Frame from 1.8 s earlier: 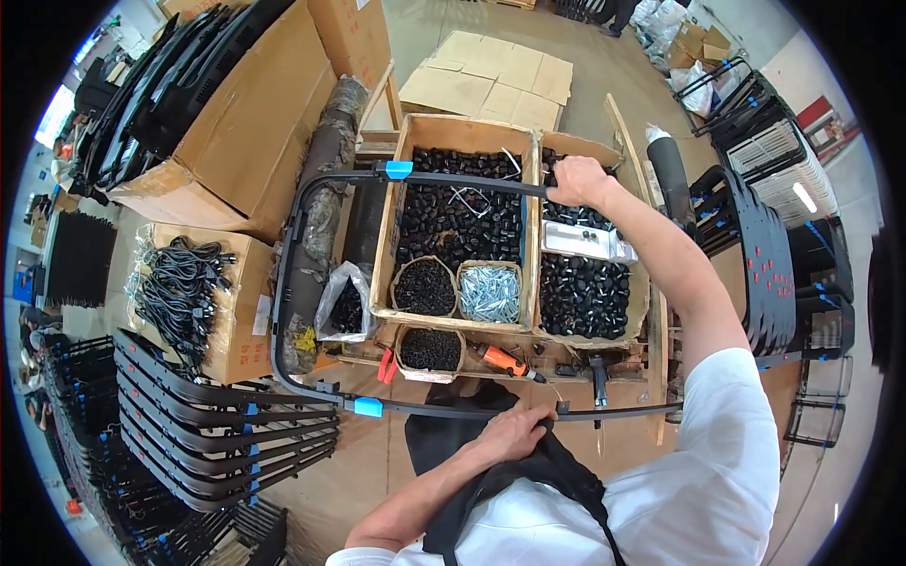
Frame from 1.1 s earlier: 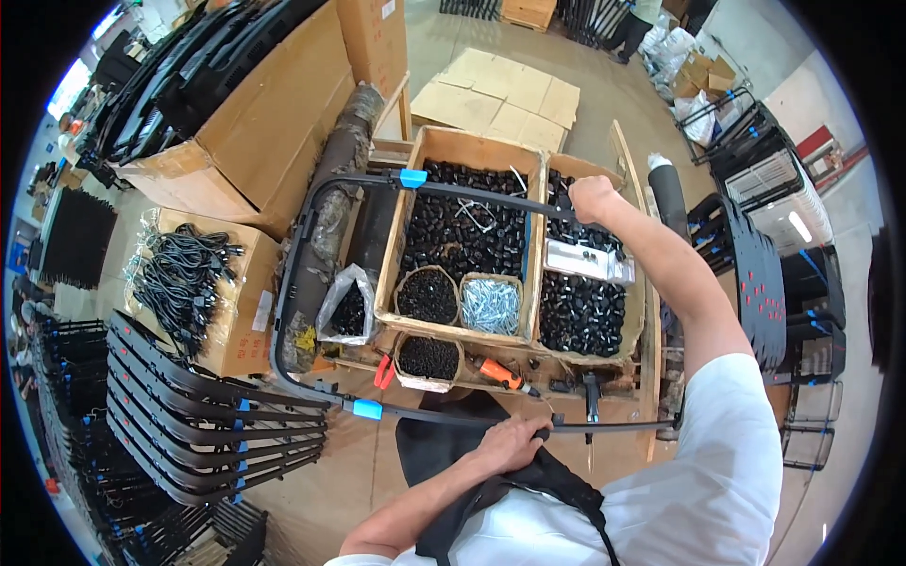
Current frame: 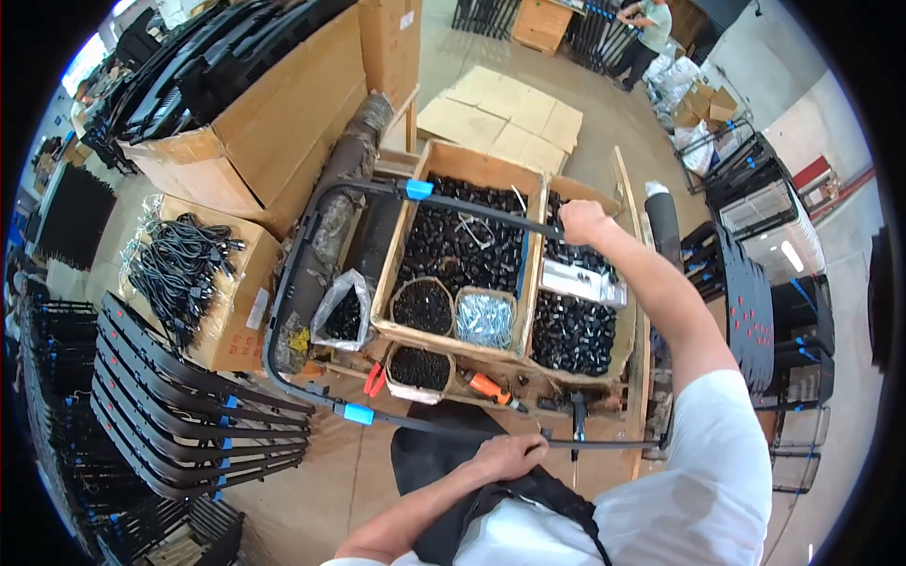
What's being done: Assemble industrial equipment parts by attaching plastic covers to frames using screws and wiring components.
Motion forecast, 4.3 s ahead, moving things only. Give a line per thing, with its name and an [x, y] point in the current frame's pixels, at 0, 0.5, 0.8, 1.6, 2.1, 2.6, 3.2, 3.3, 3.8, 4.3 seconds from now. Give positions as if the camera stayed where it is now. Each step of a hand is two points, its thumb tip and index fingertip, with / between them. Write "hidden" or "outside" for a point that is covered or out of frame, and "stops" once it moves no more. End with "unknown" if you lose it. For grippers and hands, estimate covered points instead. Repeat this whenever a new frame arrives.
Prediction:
left hand: [541, 454]/[547, 444] [536, 453]/[534, 435] [532, 455]/[540, 441] [532, 458]/[543, 433] [539, 455]/[539, 432] [538, 458]/[538, 438] [538, 451]/[548, 430] [542, 450]/[547, 430] [434, 387]/[436, 355] [199, 228]/[200, 238]
right hand: [572, 230]/[573, 225] [569, 221]/[565, 212] [551, 223]/[563, 215] [549, 219]/[574, 233] [581, 230]/[581, 221] [584, 229]/[584, 227] [563, 230]/[565, 214] [561, 231]/[564, 215] [536, 353]/[533, 344] [545, 437]/[562, 438]

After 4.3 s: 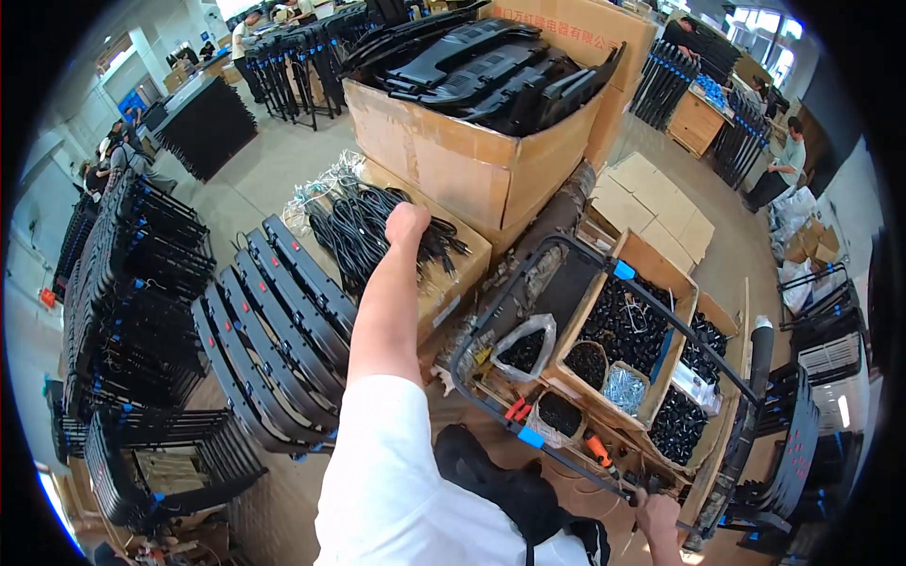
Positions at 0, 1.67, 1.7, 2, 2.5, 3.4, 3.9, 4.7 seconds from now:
black power cord: [406, 231] [574, 372] [574, 374] [564, 419] [574, 456] [628, 504] [564, 538] [497, 486]
left hand: [420, 208]/[411, 216] [557, 389]/[554, 398] [558, 398]/[552, 408] [553, 431]/[548, 443] [576, 453]/[565, 476] [545, 473]/[561, 440] [532, 483]/[549, 492] [489, 465]/[498, 473]
right hand: [634, 502]/[645, 507] [632, 506]/[635, 500] [630, 503]/[634, 496] [622, 494]/[634, 493] [647, 392]/[633, 398] [638, 501]/[614, 501] [570, 542]/[550, 546] [503, 490]/[493, 488]

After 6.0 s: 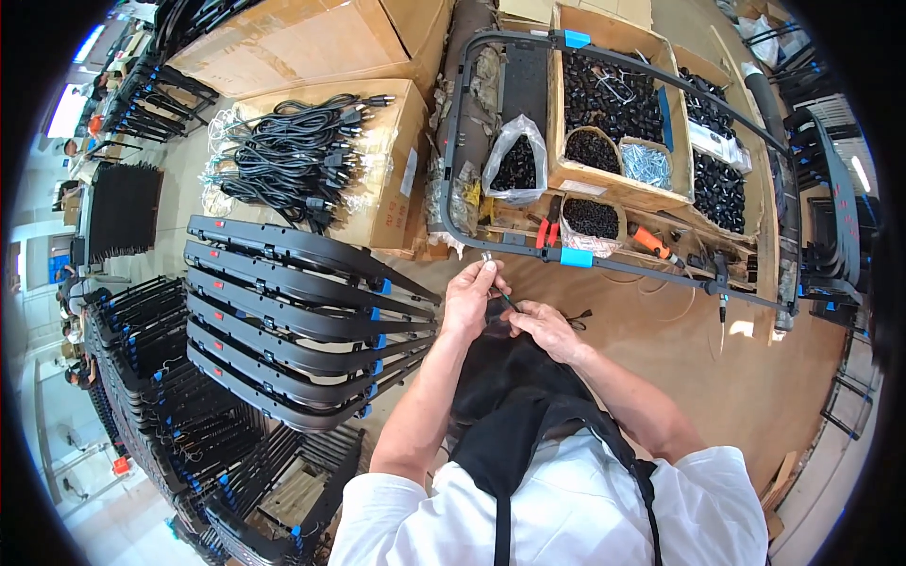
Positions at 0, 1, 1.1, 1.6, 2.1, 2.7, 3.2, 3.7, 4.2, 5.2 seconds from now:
black power cord: [511, 304] [497, 293] [497, 286] [493, 300] [493, 291] [491, 236] [482, 228] [489, 230] [494, 231] [497, 225]
left hand: [491, 265]/[501, 268] [489, 259]/[498, 268] [480, 257]/[485, 260] [492, 316]/[496, 318] [488, 315]/[501, 316] [485, 275]/[493, 274] [494, 271]/[496, 272] [496, 262]/[505, 267] stops
right hand: [511, 319]/[506, 323] [499, 294]/[491, 312] [500, 289]/[489, 305] [492, 277]/[489, 286] [482, 232]/[494, 245] [522, 140]/[513, 157] [469, 190]/[476, 206] [469, 188]/[478, 204] [527, 178]/[527, 181] [497, 255]/[501, 247]

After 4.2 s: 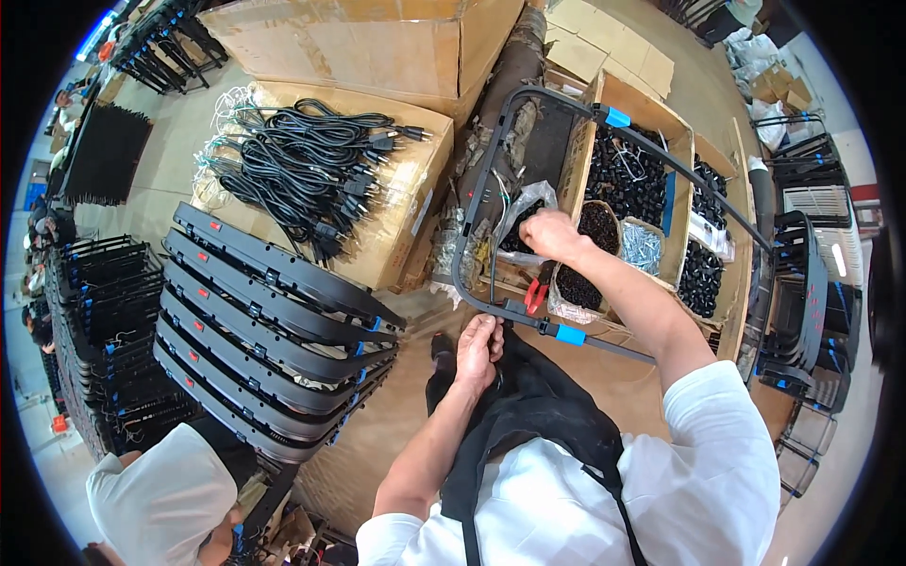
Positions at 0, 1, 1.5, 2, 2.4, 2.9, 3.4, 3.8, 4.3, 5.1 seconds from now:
black power cord: [493, 287] [495, 282] [492, 296] [484, 317] [485, 308] [481, 312] [485, 322] [477, 323] [474, 328] [500, 313]
small black cord clip: hidden [494, 317] [526, 366] [488, 327] [485, 325] [485, 324] [485, 322] [477, 323] [485, 322] [496, 321]
right hand: [531, 238]/[529, 240] [499, 319]/[501, 310] [539, 360]/[528, 364] [497, 312]/[492, 312] [495, 318]/[485, 314] [486, 322]/[481, 313] [496, 326]/[494, 315] [488, 329]/[481, 323] [486, 331]/[482, 324] [544, 281]/[555, 284]

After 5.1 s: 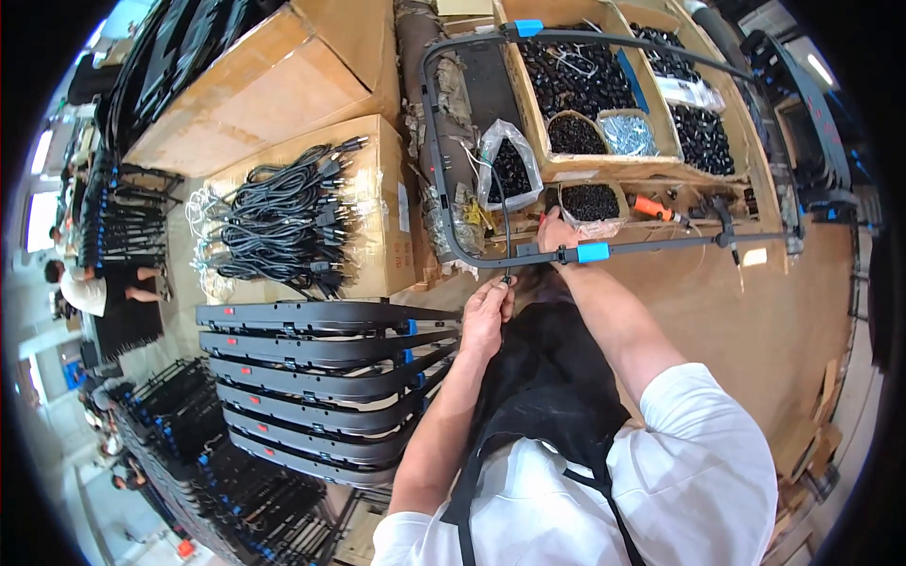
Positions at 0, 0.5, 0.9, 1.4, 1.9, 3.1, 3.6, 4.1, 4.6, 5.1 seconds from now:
black power cord: [507, 269] [492, 278] [495, 278] [495, 272] [490, 265] [489, 227] [494, 200] stops
red-handled pliers: [549, 215] [537, 310] [526, 317] [536, 323] [540, 334] [524, 326] [537, 240] stops
black vented plastic cover: hidden hidden hidden hidden hidden hidden hidden [175, 42] [172, 21] [144, 10]
left hand: [504, 286]/[513, 284] [491, 288]/[499, 284] [491, 287]/[500, 290] [490, 286]/[497, 280] [462, 243]/[453, 243] [496, 219]/[482, 223] [495, 232]/[482, 233] [136, 128]/[151, 145] [185, 37]/[129, 86] [160, 34]/[109, 77]
right hand: [541, 219]/[554, 215] [538, 327]/[540, 314] [526, 336]/[533, 298] [534, 352]/[531, 293] [526, 345]/[521, 290] [523, 338]/[522, 332] [520, 242]/[523, 240] [574, 282]/[574, 281] [589, 276]/[585, 270] [596, 305]/[594, 291]

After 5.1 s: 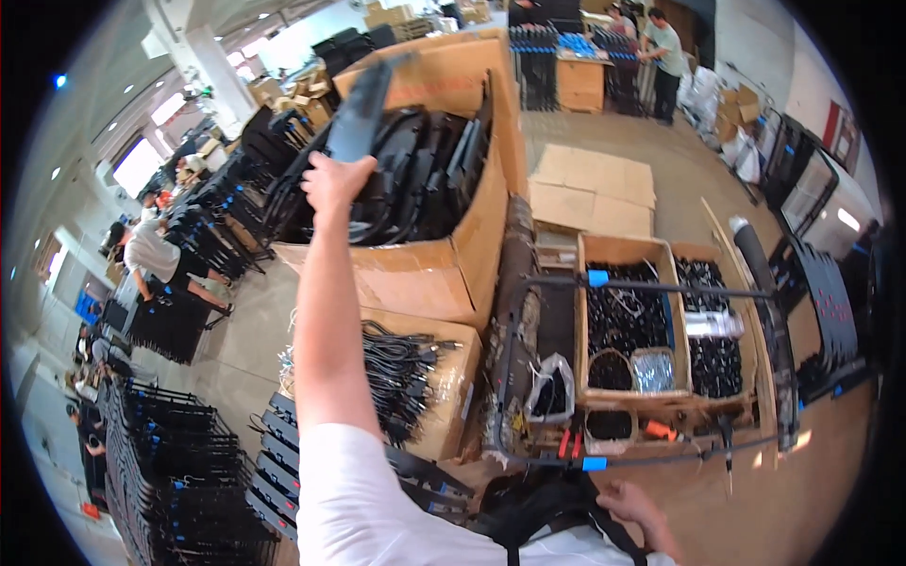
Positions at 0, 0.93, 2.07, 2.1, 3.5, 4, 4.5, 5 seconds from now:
black vented plastic cover: [357, 120] [531, 350] stops
orange pneumatic screwdriver: [661, 430] [661, 430] [661, 430] [661, 430] [676, 496] [710, 436] [642, 397] [601, 361]
handful of small black screws: hidden hidden hidden hidden [605, 430] [617, 421] [569, 416] [555, 399]
left hand: [368, 165]/[313, 160] [539, 427]/[498, 405] [599, 443]/[612, 437] [596, 445]/[609, 440] [613, 423]/[614, 430] [622, 399]/[627, 403] [559, 394]/[568, 396] [546, 378]/[557, 375]
right hand: [601, 504]/[605, 493] [541, 366]/[534, 370] [638, 495]/[629, 501] [635, 492]/[627, 498] [662, 495]/[667, 486] [687, 443]/[701, 415] [620, 409]/[624, 377] [584, 376]/[590, 345]

